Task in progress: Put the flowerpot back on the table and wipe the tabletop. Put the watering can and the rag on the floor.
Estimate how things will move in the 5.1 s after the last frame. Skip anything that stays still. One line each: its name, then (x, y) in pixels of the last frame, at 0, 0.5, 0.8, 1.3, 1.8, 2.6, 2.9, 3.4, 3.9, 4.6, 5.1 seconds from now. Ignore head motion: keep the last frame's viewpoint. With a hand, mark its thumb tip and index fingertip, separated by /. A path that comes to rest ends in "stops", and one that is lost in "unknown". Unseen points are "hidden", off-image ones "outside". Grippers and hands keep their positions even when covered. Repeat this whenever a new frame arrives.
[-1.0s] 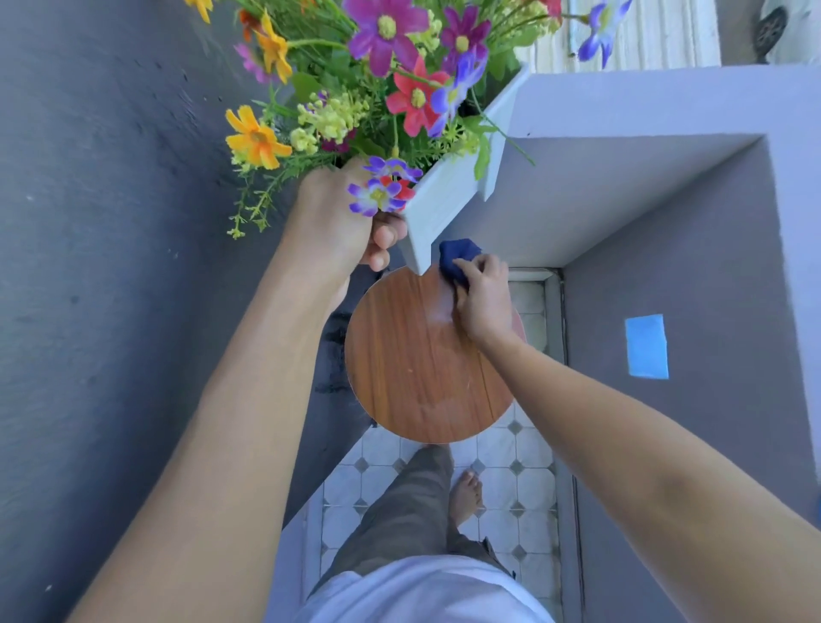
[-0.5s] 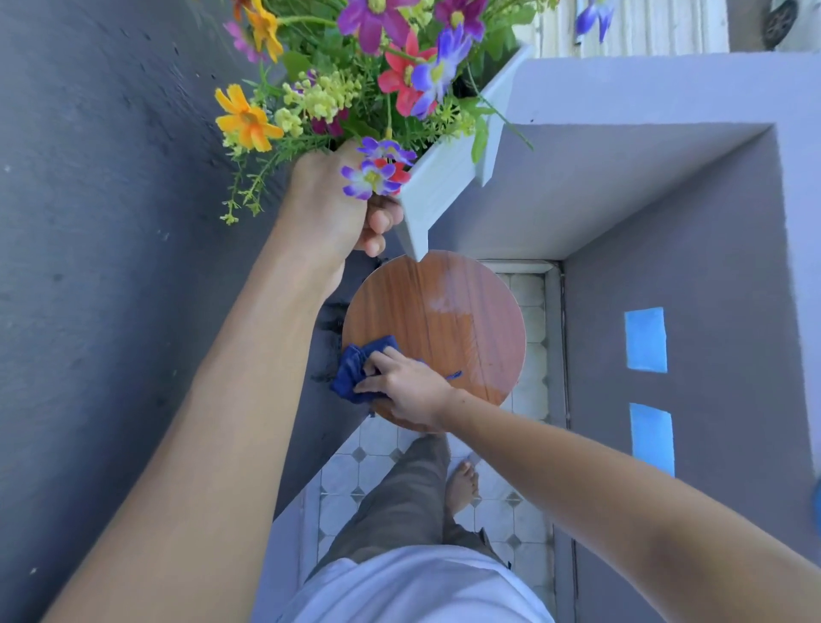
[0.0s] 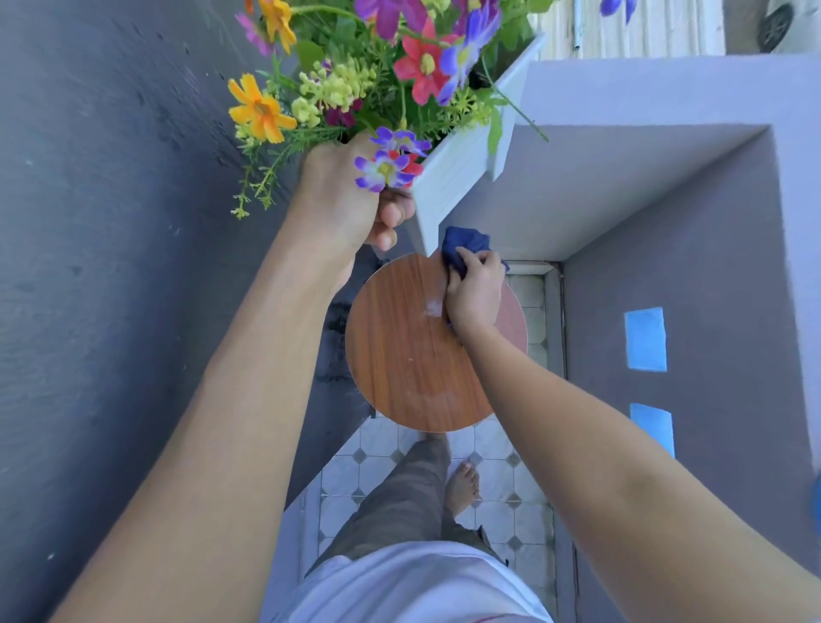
white planter with colorful flowers: (408, 100) (431, 114) (444, 122) (444, 127) (446, 154) (424, 340) (418, 341) stops
dark blue rag: (464, 248) (373, 368) (508, 288) (386, 386) (522, 352) (598, 473) (639, 519) outside outside outside outside
blue watering can: hidden outside outside outside outside outside outside outside outside outside (644, 338)
left hand: (378, 167)/(401, 178) (405, 182)/(432, 195) (429, 207)/(461, 219) (427, 213)/(461, 225) (448, 251)/(483, 256) (483, 432)/(502, 425) (487, 435)/(494, 425) outside outside outside (725, 342)/(747, 371)
right hand: (456, 274)/(456, 254) (389, 399)/(371, 386) (500, 316)/(500, 294) (392, 427)/(378, 402) (521, 377)/(518, 359) (622, 448)/(620, 430) (668, 498)/(662, 472) outside outside outside outside

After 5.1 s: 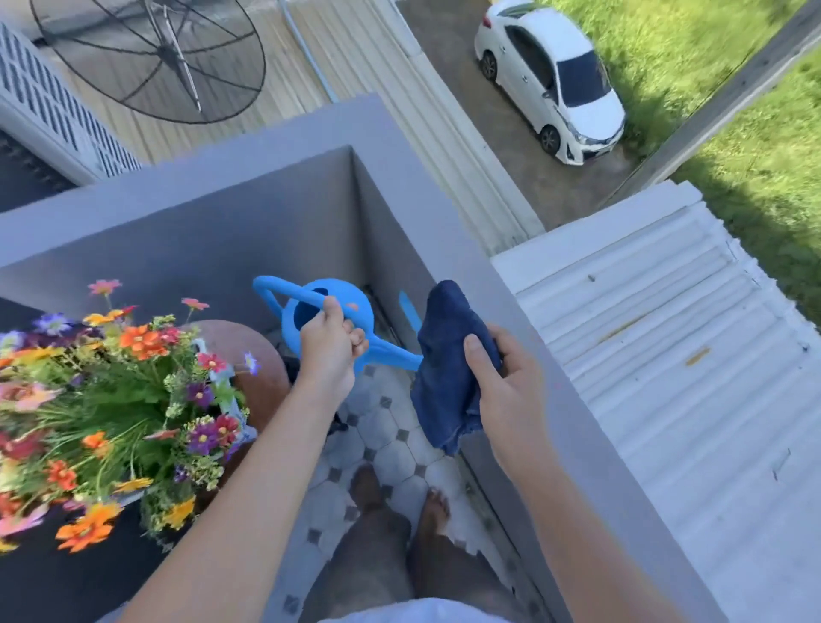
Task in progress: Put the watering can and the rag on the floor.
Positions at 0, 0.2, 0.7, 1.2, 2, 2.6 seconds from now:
dark blue rag: (449, 366) (400, 372) (374, 398) (375, 381) (343, 361) (338, 344)
blue watering can: (328, 321) (326, 343) (337, 383) (343, 353) (338, 342) (338, 342)
left hand: (328, 299)/(353, 310) (324, 335)/(342, 344) (343, 375)/(347, 386) (347, 351)/(345, 358) (327, 350)/(328, 353) (338, 352)/(333, 347)
right hand: (471, 342)/(460, 333) (413, 361)/(408, 346) (379, 385)/(374, 383) (379, 368)/(377, 364) (347, 352)/(346, 351) (352, 358)/(347, 348)

